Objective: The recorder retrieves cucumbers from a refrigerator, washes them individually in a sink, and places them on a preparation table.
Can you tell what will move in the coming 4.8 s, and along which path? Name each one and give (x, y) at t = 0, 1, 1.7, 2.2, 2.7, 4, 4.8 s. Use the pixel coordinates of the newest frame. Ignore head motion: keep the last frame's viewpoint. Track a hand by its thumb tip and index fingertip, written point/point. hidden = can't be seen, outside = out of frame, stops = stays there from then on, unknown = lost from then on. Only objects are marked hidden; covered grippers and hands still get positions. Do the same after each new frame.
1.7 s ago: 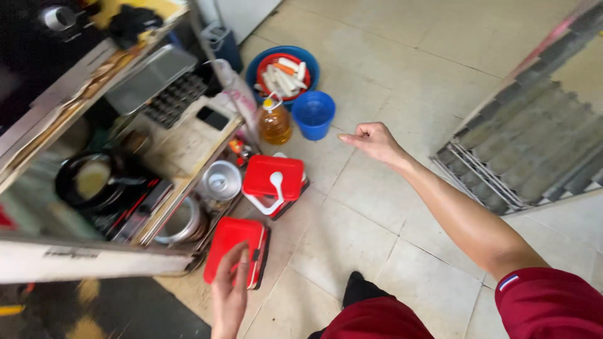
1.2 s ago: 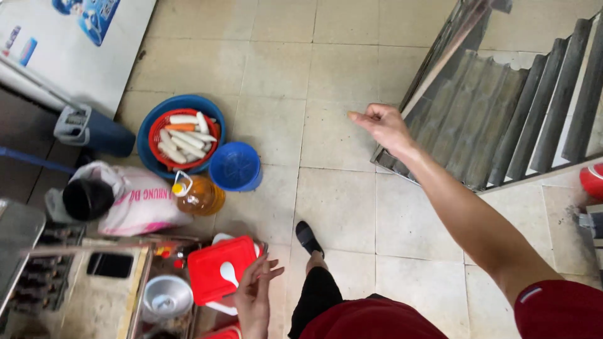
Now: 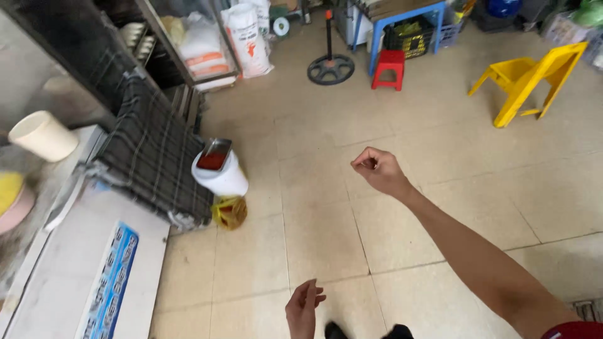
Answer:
lower glass refrigerator door: hidden outside outside outside outside outside (319, 0)
right hand: (358, 166)/(360, 168) outside outside outside outside outside outside

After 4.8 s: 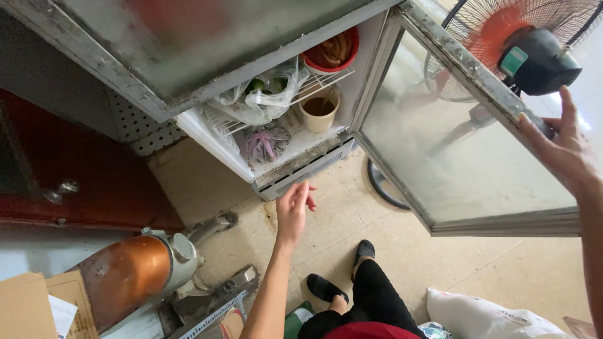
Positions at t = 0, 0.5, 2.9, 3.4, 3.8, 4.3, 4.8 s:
lower glass refrigerator door: (462, 146) (449, 132) stops
white bowl: hidden hidden (335, 80) (336, 83) (325, 76) (318, 73) hidden
left hand: (306, 186)/(315, 190) (292, 191)/(300, 194) (335, 90)/(319, 88) (335, 93)/(323, 88) (332, 76)/(323, 72) (325, 74)/(314, 71) (322, 65)/(305, 59)
right hand: (519, 126)/(571, 92) (370, 94)/(368, 89) unknown

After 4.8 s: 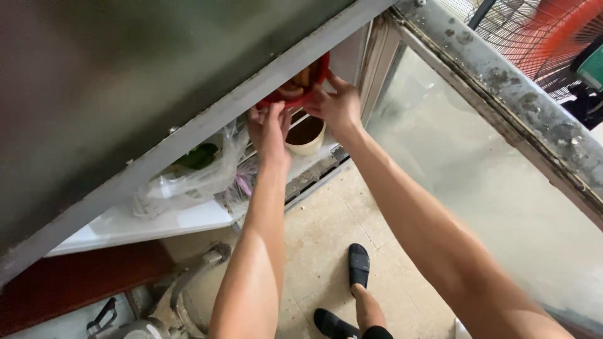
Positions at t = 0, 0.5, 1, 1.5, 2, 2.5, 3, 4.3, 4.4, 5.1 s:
red basket of meat: (296, 80) (296, 83) (292, 93) stops
clear plastic bag of cucumbers: (191, 169) (191, 169) (191, 169) (191, 169) (214, 177) (199, 178) (183, 194) stops
green cucumber: hidden hidden hidden hidden hidden hidden (175, 243) (152, 293) (153, 293) (150, 303)
green cucumber: hidden hidden hidden hidden hidden hidden hidden (167, 271) (168, 272) (150, 274)
left hand: (281, 105)/(256, 94) (273, 105)/(261, 96) (261, 149)/(252, 133) (205, 253)/(213, 232) (184, 216)/(175, 195) (203, 209)/(187, 196) (160, 241)/(181, 221) (152, 287)/(161, 250) (153, 287)/(164, 251) (126, 294)/(153, 250)
right hand: (315, 86)/(322, 68) (316, 93)/(321, 74) (317, 117)/(327, 98) (230, 156)/(230, 146) (204, 176)/(199, 167) (189, 156)/(199, 148) (189, 175)/(190, 147) (204, 176)/(195, 159) (197, 180)/(194, 161) (177, 190)/(176, 185)

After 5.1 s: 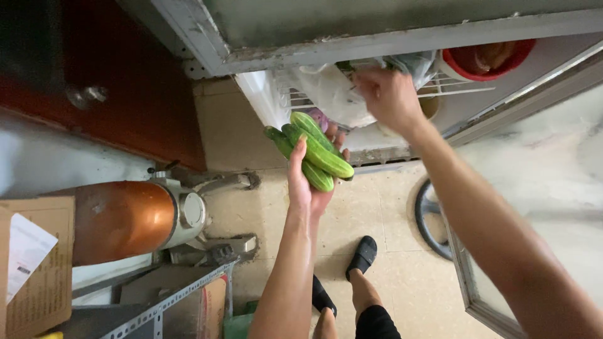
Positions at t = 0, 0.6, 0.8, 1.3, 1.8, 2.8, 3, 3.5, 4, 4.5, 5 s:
green cucumber: (301, 162) (296, 177) (298, 174) (316, 139) (308, 154) (288, 211) (285, 214) (283, 206) (292, 200) (296, 201) (287, 207)
green cucumber: (316, 138) (314, 153) (317, 151) hidden hidden (300, 177) (298, 179) (295, 177) (306, 173) hidden hidden
green cucumber: (319, 153) (312, 170) (315, 167) (332, 130) (323, 145) (294, 197) (292, 199) (293, 195) (308, 192) (308, 193) (299, 198)
green cucumber: hidden hidden hidden hidden (389, 74) (327, 173) (324, 174) (319, 170) (331, 170) (326, 156) (327, 176)
green cucumber: hidden hidden hidden hidden hidden hidden hidden (379, 72) (383, 107) (318, 172) (310, 181)
green cucumber: hidden hidden hidden hidden hidden hidden hidden hidden hidden (364, 97) (370, 84)
left hand: (302, 141)/(317, 123) (294, 161)/(314, 133) (295, 159)/(317, 129) (315, 121)/(325, 118) (303, 132)/(322, 114) (270, 196)/(304, 144) (270, 199)/(301, 146) (271, 192)/(300, 146) (287, 184)/(311, 147) (291, 182)/(316, 148) (281, 190)/(306, 156)
right hand: (357, 85)/(353, 82) (358, 102)/(352, 92) (360, 105)/(354, 96) (365, 95)/(360, 86) (377, 84)/(391, 71) (390, 66)/(403, 33) (398, 78)/(397, 32) (383, 89)/(393, 60) (415, 127)/(421, 103) (354, 198)/(344, 178) (371, 97)/(379, 61)

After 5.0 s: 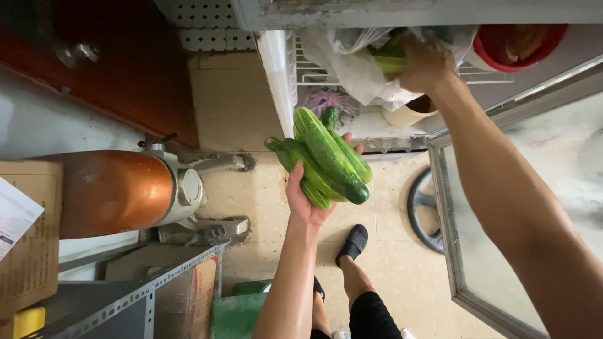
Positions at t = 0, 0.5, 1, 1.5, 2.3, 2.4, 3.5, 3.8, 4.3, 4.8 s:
green cucumber: (303, 181) (312, 176) (307, 170) (302, 164) hidden hidden hidden hidden hidden hidden
green cucumber: (348, 151) hidden hidden hidden hidden hidden (342, 185) (339, 190) (341, 202) (343, 214)
green cucumber: (330, 155) (339, 154) (348, 142) (345, 124) (354, 142) (351, 142) (356, 166) (353, 170) (356, 184) (360, 195)
green cucumber: (394, 60) (371, 144) (331, 169) (350, 172) (327, 192) (326, 191) (319, 198) (315, 202) (316, 215) (321, 227)
pair of green cucumbers: hidden hidden hidden hidden hidden hidden hidden hidden (406, 28) (419, 27)
left hand: (300, 162)/(325, 129) (313, 159)/(336, 132) (303, 177)/(340, 130) (326, 163)/(345, 150) (314, 183)/(338, 153) (311, 184)/(335, 155) (307, 162)/(336, 142) (301, 185)/(335, 144) (295, 207)/(342, 153) (296, 233)/(344, 164)
right hand: (390, 76)/(402, 39) (372, 165)/(396, 133) (337, 216)/(343, 172) (331, 193)/(358, 143) (356, 163)/(352, 130) (361, 161)/(354, 132) (406, 63)/(399, 54) (413, 67)/(395, 57) (406, 52)/(400, 29) (395, 31)/(423, 13)

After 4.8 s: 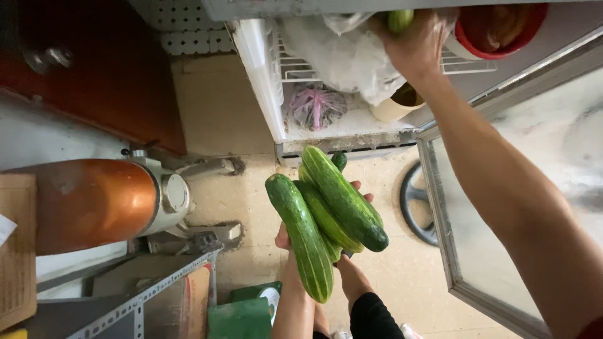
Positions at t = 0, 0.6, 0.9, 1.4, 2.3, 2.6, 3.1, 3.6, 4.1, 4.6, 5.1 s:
lower glass refrigerator door: (518, 207) (518, 207) outside outside (339, 83) (339, 83) hidden hidden hidden hidden hidden
green cucumber: (329, 218) (402, 301) (502, 338) outside outside outside outside outside outside outside outside
green cucumber: (345, 198) (428, 276) (542, 318) hidden outside outside outside outside outside outside outside
green cucumber: (302, 236) (359, 316) outside outside outside outside outside outside outside outside outside
pair of green cucumbers: (399, 22) outside outside outside outside outside outside outside outside outside outside
left hand: (280, 242)/(328, 166) (415, 288)/(522, 234) outside unknown
right hand: (374, 27)/(401, 7) outside outside outside outside unknown

